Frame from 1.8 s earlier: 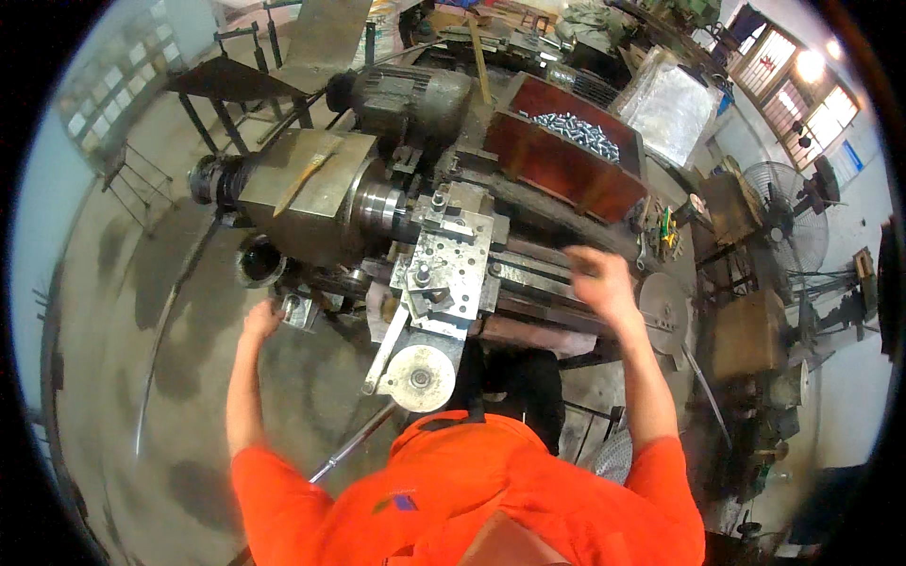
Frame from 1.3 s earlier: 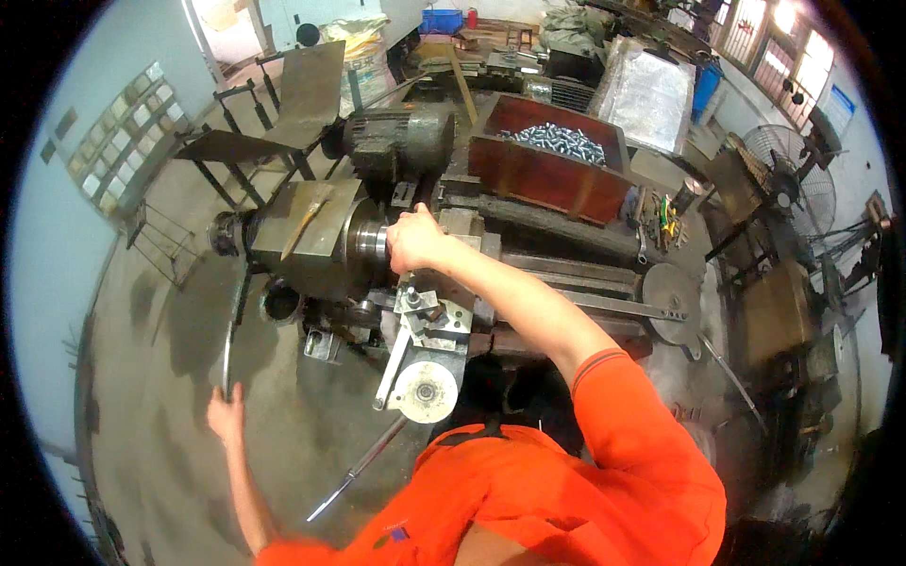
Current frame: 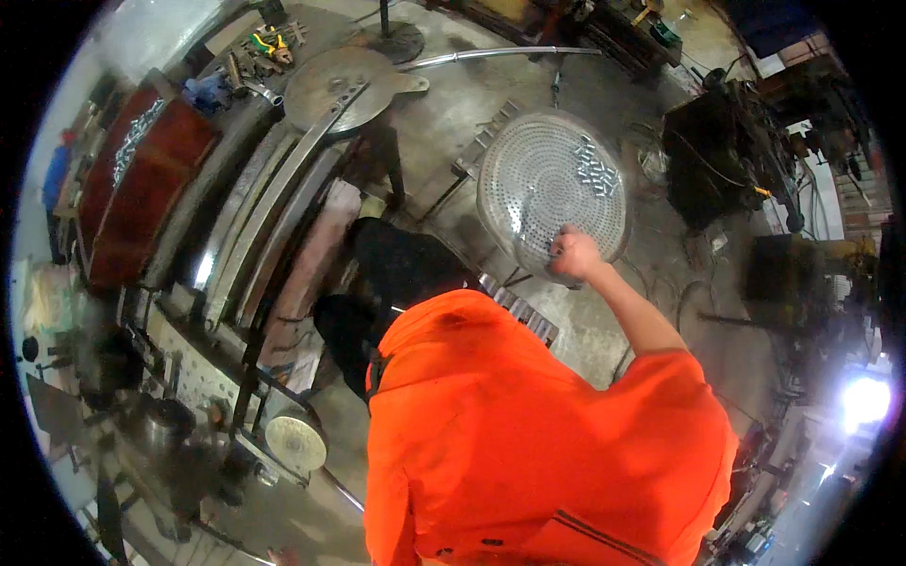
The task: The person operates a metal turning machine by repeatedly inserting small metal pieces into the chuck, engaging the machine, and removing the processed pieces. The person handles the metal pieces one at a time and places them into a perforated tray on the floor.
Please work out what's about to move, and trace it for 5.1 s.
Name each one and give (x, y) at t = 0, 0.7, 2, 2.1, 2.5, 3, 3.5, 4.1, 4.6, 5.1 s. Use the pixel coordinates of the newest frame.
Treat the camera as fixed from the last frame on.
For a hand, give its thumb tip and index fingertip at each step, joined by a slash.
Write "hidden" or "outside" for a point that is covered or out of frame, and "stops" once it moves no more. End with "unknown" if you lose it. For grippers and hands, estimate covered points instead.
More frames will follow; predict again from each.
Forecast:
long curved steel collet lever: hidden hidden (254, 550) (257, 547) outside outside stops
chrome cross-slide lever with pale disc: (344, 492) (344, 492) (344, 492) (344, 492) (344, 492) (344, 492) (344, 492) (353, 481) (356, 482) (360, 506)
steel carriage feed lever with large disc: (503, 51) (503, 51) (503, 51) (503, 51) (503, 51) (503, 51) (511, 54) (486, 110) (490, 65) (504, 52)
perforated steel tool carriage: (195, 376) (195, 376) (195, 376) (195, 376) (195, 376) (195, 376) (232, 341) (200, 381) (192, 389) (203, 382)
small metal cylinder: (562, 233) (330, 254) (168, 390) (169, 390) (165, 389) (169, 397) stops
left hand: (262, 534)/(270, 536) (207, 494)/(205, 480) (319, 561)/(312, 564) (314, 558)/(310, 564) outside (277, 473)/(270, 474) (298, 490)/(286, 489) (362, 466)/(353, 460) (361, 470)/(355, 462) (291, 484)/(285, 488)
right hand: (556, 262)/(562, 254) (369, 270)/(346, 267) (176, 395)/(173, 389) (176, 396)/(172, 388) (172, 397)/(168, 391) (280, 180)/(257, 171) (492, 66)/(487, 41) (498, 123)/(507, 110) (498, 69)/(506, 57) (484, 109)/(486, 81)

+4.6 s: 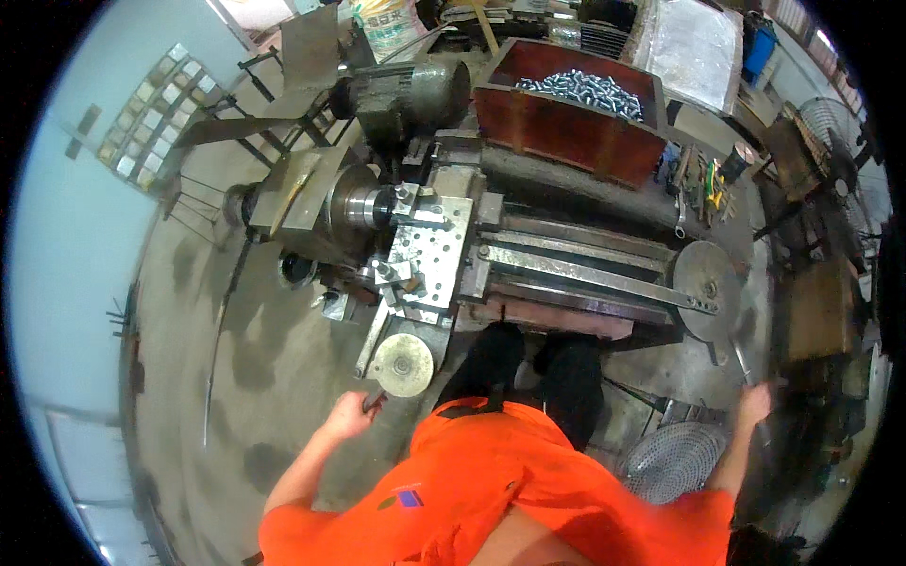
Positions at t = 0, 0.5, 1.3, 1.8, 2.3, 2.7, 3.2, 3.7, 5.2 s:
long curved steel collet lever: (219, 325) (219, 325) (219, 325) (218, 325) (245, 315) (250, 300) hidden hidden hidden
chrome cross-slide lever with pale disc: (365, 409) (350, 425) stops
small metal cylinder: (392, 209) (392, 209) (392, 209) (386, 207) (391, 206) (523, 88) hidden hidden hidden
small metal cylinder: hidden hidden hidden hidden hidden hidden hidden (637, 504) (445, 316)
left hand: (377, 410)/(382, 402) (325, 332)/(316, 324) (333, 307)/(324, 303) (217, 335)/(218, 342) (256, 356)/(249, 367) (258, 339)/(249, 341) (259, 305)/(255, 312) (266, 304)/(259, 313) (448, 324)/(436, 340)
right hand: (748, 387)/(759, 386) (713, 394)/(736, 383) (661, 313)/(662, 291) (397, 221)/(394, 208) (399, 223)/(401, 211) (523, 108)/(525, 94) (693, 454)/(706, 440) (615, 516)/(623, 511) (455, 374)/(469, 370)

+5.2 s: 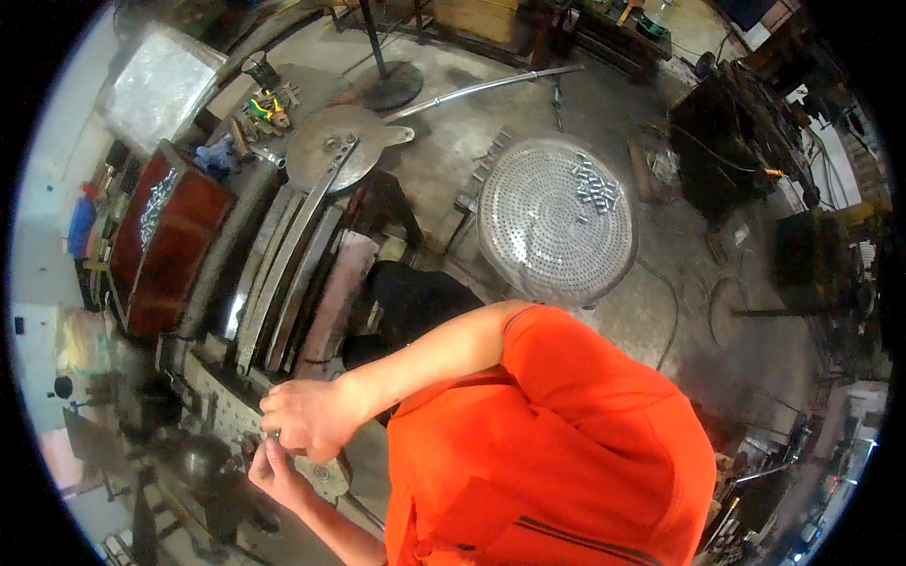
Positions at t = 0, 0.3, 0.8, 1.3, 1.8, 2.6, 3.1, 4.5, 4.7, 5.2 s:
small metal cylinder: (270, 434) (261, 451) (201, 442) (203, 424) (205, 421) (207, 432) stops
left hand: (266, 440)/(285, 451) (266, 452)/(284, 465) outside outside outside (312, 507)/(309, 511) (369, 514)/(360, 506) (322, 511)/(318, 515) (309, 500)/(306, 508) (312, 495)/(307, 502)
right hand: (310, 448)/(308, 436) (302, 462)/(301, 449) (224, 441)/(214, 443) (214, 427)/(207, 418) (213, 427)/(212, 424) (394, 153)/(374, 135) (478, 106)/(479, 96) (472, 135)/(471, 107) (478, 193)/(475, 174) (303, 231)/(285, 223)

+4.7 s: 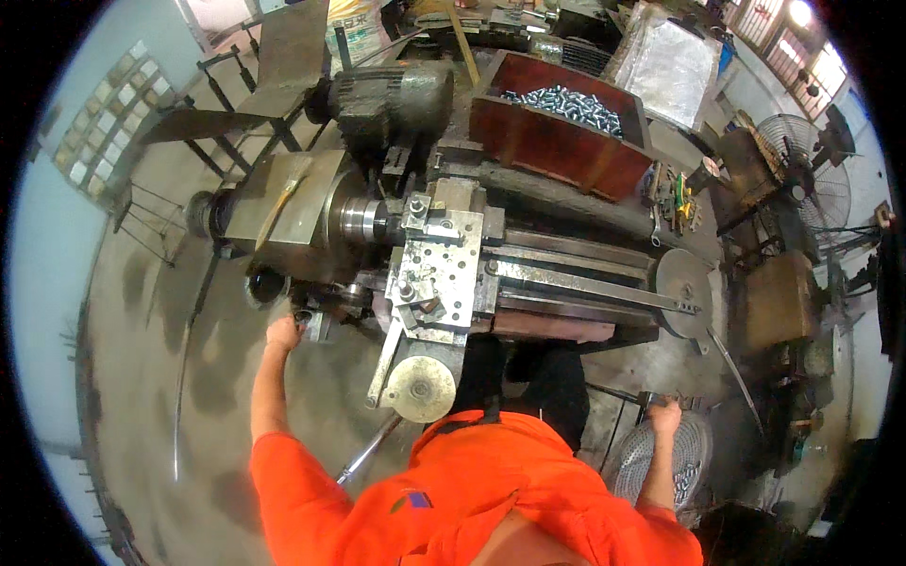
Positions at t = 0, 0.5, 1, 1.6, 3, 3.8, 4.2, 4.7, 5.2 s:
long curved steel collet lever: (185, 340) (185, 340) (181, 351) (221, 340) hidden hidden hidden hidden (212, 354)
small metal cylinder: (388, 222) (388, 222) (378, 223) (371, 214) hidden hidden hidden hidden hidden
small metal cylinder: hidden hidden hidden hidden hidden hidden (657, 505) (652, 491) (673, 400)
left hand: (302, 325)/(289, 323) (307, 327)/(296, 321) (180, 354)/(179, 359) (228, 383)/(221, 396) unknown
right hand: (657, 407)/(668, 397) (638, 306)/(637, 284) (406, 233)/(402, 218) (389, 234)/(389, 216) (659, 485)/(674, 484) (647, 470)/(660, 462) (646, 508)/(649, 503) (648, 494)/(649, 496) (675, 409)/(674, 408)

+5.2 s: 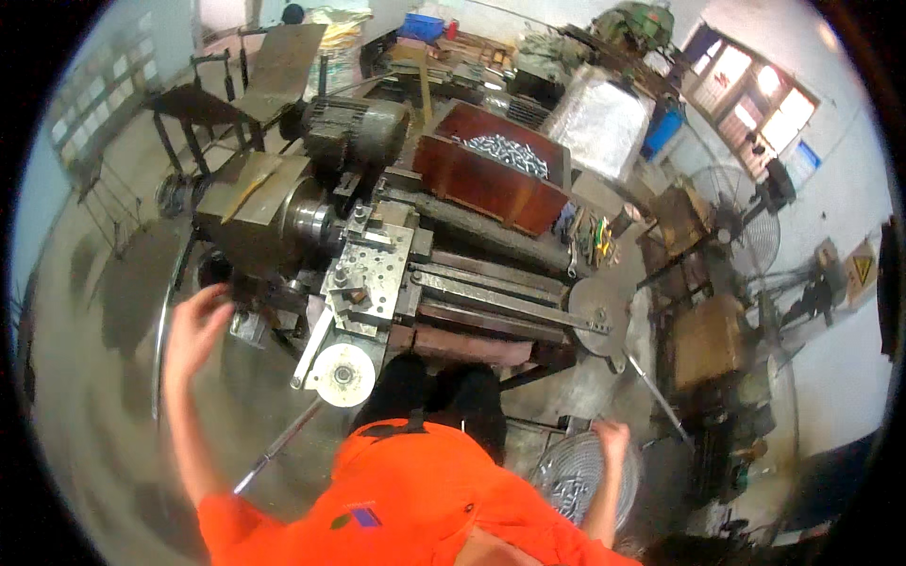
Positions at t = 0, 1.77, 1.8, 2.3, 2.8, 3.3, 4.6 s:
long curved steel collet lever: (168, 297) (170, 301) (170, 302) (135, 293) stops
steel carriage feed lever with large disc: (660, 398) (660, 398) (660, 398) (660, 398) (660, 398) (657, 406) (668, 374)
small metal cylinder: (595, 424) (342, 225) (342, 228) (345, 219) stops
left hand: (228, 310)/(226, 291) (162, 364)/(160, 360) (161, 364)/(159, 360) (138, 313)/(135, 302) (233, 322)/(229, 315) (256, 385)/(253, 370) (301, 426)/(304, 418)
right hand: (597, 436)/(597, 436) (355, 237)/(357, 231) (357, 237)/(358, 231) (379, 236)/(370, 217) (600, 349)/(601, 331) (641, 408)/(651, 402) (658, 375)/(673, 368)

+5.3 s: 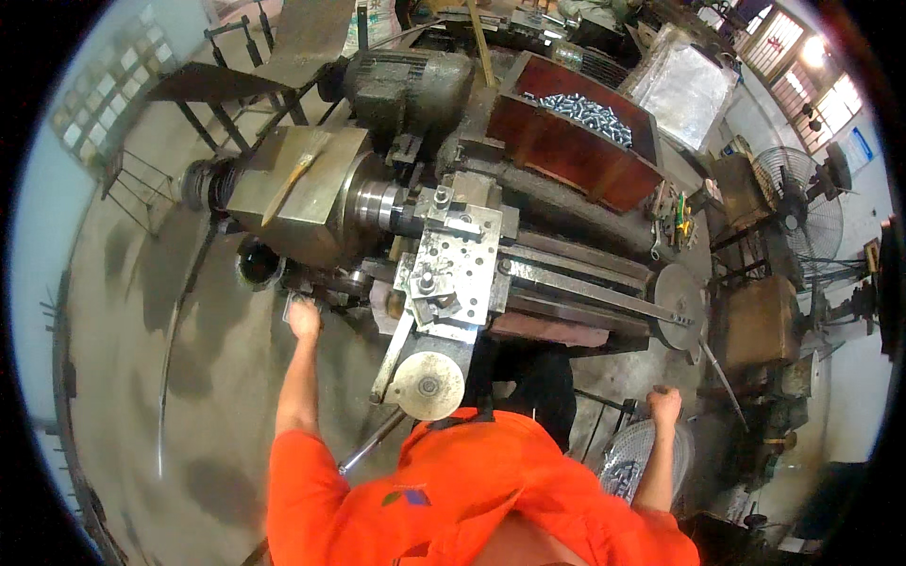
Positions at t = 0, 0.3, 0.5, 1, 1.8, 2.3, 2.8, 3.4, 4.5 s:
long curved steel collet lever: (174, 318) (174, 318) (174, 318) (196, 326) (217, 286) hidden hidden (211, 298) (165, 323)
small metal cylinder: (405, 209) (405, 209) (405, 209) (401, 206) (648, 144) hidden hidden hidden hidden
small metal cylinder: hidden hidden hidden hidden hidden (650, 484) (633, 482) (566, 266) (402, 206)
left hand: (305, 301)/(296, 307) (297, 311)/(286, 305) (255, 295)/(245, 288) (184, 359)/(192, 372) (219, 331)/(217, 334) (221, 312)/(217, 321) (204, 320)/(201, 330) (223, 346)/(212, 343) (161, 354)/(158, 351)
right hand: (655, 395)/(660, 386) (659, 322)/(660, 303) (569, 245)/(561, 213) (414, 221)/(415, 206) (638, 176)/(639, 148) (644, 487)/(647, 484) (626, 488)/(630, 486) (576, 311)/(567, 282) (406, 219)/(417, 208)

